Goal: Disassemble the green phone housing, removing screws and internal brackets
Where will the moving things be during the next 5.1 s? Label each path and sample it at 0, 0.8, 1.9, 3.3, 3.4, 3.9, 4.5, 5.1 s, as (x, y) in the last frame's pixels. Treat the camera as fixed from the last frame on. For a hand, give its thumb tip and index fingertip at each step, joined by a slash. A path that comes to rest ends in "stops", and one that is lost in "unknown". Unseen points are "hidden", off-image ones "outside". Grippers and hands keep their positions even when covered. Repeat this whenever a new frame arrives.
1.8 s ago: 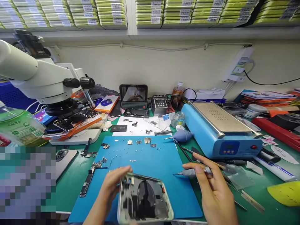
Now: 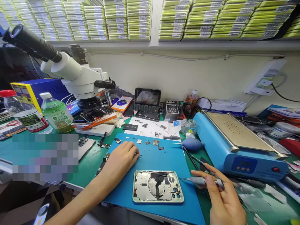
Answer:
gray precision screwdriver: (202, 181) (179, 192) (151, 173) (156, 172) (160, 172) (154, 173) (156, 169) (155, 172)
left hand: (136, 152)/(137, 156) (137, 176)/(134, 176) (142, 185)/(142, 172) (140, 185)/(142, 174) (140, 186)/(144, 175) (138, 185)/(148, 170) (139, 182)/(148, 173) (139, 183)/(148, 173)
right hand: (208, 171)/(204, 164) (163, 181)/(169, 166) (153, 171)/(150, 178) (159, 170)/(151, 170) (160, 169)/(154, 169) (159, 169)/(153, 172) (158, 168)/(156, 174) (157, 170)/(153, 173)

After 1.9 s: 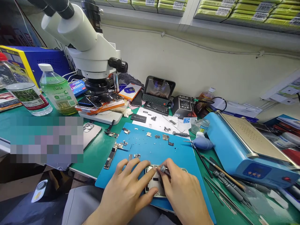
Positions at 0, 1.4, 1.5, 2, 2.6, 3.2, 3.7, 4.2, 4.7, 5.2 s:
green phone housing: (162, 182) (164, 183) (165, 183) (164, 183) (164, 182) (164, 182) (168, 182) (169, 182) (164, 182) (164, 181)
gray precision screwdriver: (164, 169) (170, 169) (174, 170) (167, 170) (169, 166) (168, 169) (215, 167) (200, 166) (169, 164) (169, 163)
left hand: (157, 183)/(157, 169) (154, 181)/(156, 171) (154, 183)/(158, 171) (152, 181)/(163, 167) (152, 178)/(161, 170) (153, 179)/(162, 170) (164, 197)/(161, 170) (165, 197)/(162, 170) (165, 198)/(162, 168) (160, 183)/(164, 167)
right hand: (166, 168)/(163, 174) (172, 168)/(164, 166) (174, 167)/(167, 166) (173, 167)/(166, 169) (170, 166)/(169, 172) (170, 168)/(166, 170) (212, 164)/(215, 148) (197, 163)/(203, 147) (170, 164)/(163, 157) (170, 164)/(165, 156)

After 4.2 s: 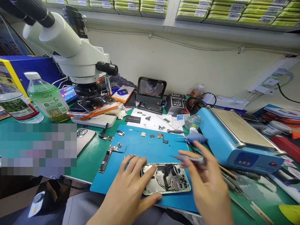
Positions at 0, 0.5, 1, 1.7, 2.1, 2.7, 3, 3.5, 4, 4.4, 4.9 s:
green phone housing: (165, 179) (161, 179) (161, 178) (161, 179) (160, 179) (160, 179) (160, 179) (159, 179) (160, 179) (161, 178) (164, 178)
gray precision screwdriver: (191, 159) (162, 160) (163, 160) (173, 164) (172, 163) (172, 162) (172, 162) (172, 163) (171, 163) (176, 162) (183, 174)
left hand: (161, 193)/(157, 167) (161, 194)/(157, 166) (155, 180)/(158, 164) (150, 173)/(157, 166) (148, 171)/(157, 163) (148, 171)/(157, 164) (148, 172)/(157, 163) (148, 173)/(157, 164) (149, 172)/(156, 166) (153, 179)/(157, 166) (157, 188)/(157, 168)
right hand: (187, 157)/(194, 141) (163, 161)/(157, 154) (163, 160)/(159, 154) (172, 161)/(177, 148) (171, 160)/(177, 147) (171, 159)/(177, 147) (171, 160)/(176, 146) (171, 160)/(176, 146) (170, 160)/(176, 146) (176, 160)/(182, 146) (182, 177)/(182, 176)

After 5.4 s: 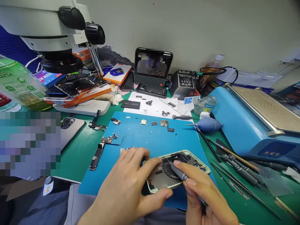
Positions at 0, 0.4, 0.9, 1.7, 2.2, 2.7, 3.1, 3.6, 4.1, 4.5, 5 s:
green phone housing: (172, 171) (170, 170) (172, 170) (172, 171) (173, 171) (172, 175) (172, 175) stops
gray precision screwdriver: (184, 177) (180, 173) (181, 175) (180, 175) (182, 177) (184, 175) (179, 157) (182, 154) (187, 157) (185, 159) (183, 160)
left hand: (167, 185)/(162, 161) (168, 184)/(162, 162) (172, 188)/(162, 163) (171, 190)/(163, 163) (167, 184)/(163, 162) (165, 187)/(163, 164) (160, 185)/(162, 165) (165, 192)/(159, 168) (158, 166)/(166, 163) (157, 168)/(162, 167) (158, 170)/(163, 170)
right hand: (186, 183)/(185, 184) (182, 180)/(179, 170) (188, 180)/(190, 171) (187, 179)/(185, 175) (188, 178)/(189, 173) (182, 177)/(190, 173) (187, 163)/(185, 162) (191, 155)/(188, 144) (192, 152)/(193, 134) (191, 155)/(190, 135) (190, 155)/(187, 135)

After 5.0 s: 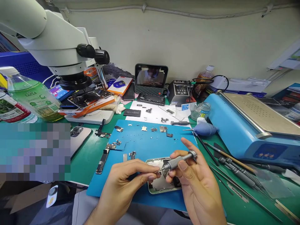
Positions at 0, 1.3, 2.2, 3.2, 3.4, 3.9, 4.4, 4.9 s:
green phone housing: (167, 176) (173, 172) (168, 173) stops
gray precision screwdriver: (178, 161) (177, 180) (169, 174) (168, 178) (169, 178) (171, 178) (174, 179) (171, 177)
left hand: (156, 171)/(160, 170) (162, 191)/(148, 170) (163, 193)/(148, 169) (165, 188)/(149, 171) stops
right hand: (182, 156)/(182, 139) (180, 184)/(172, 172) (176, 175)/(177, 159) (169, 176)/(163, 166) (175, 178)/(171, 165) (176, 178)/(173, 165) (176, 177)/(170, 174) (176, 177)/(170, 167)

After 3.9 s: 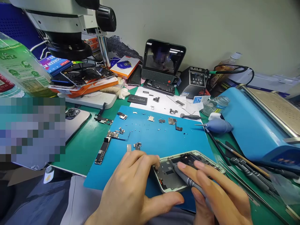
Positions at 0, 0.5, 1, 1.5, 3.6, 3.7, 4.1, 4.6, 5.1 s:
green phone housing: (184, 171) (184, 171) (184, 171) (182, 171) hidden (172, 179) (174, 177) (188, 183) (188, 180)
gray precision screwdriver: (191, 182) (192, 182) (190, 180) (188, 181) hidden (279, 195) (273, 194) (250, 176) (277, 200)
right hand: (192, 180)/(203, 172) (192, 179)/(188, 177) (191, 179)/(195, 171) (191, 179)/(200, 167) unknown

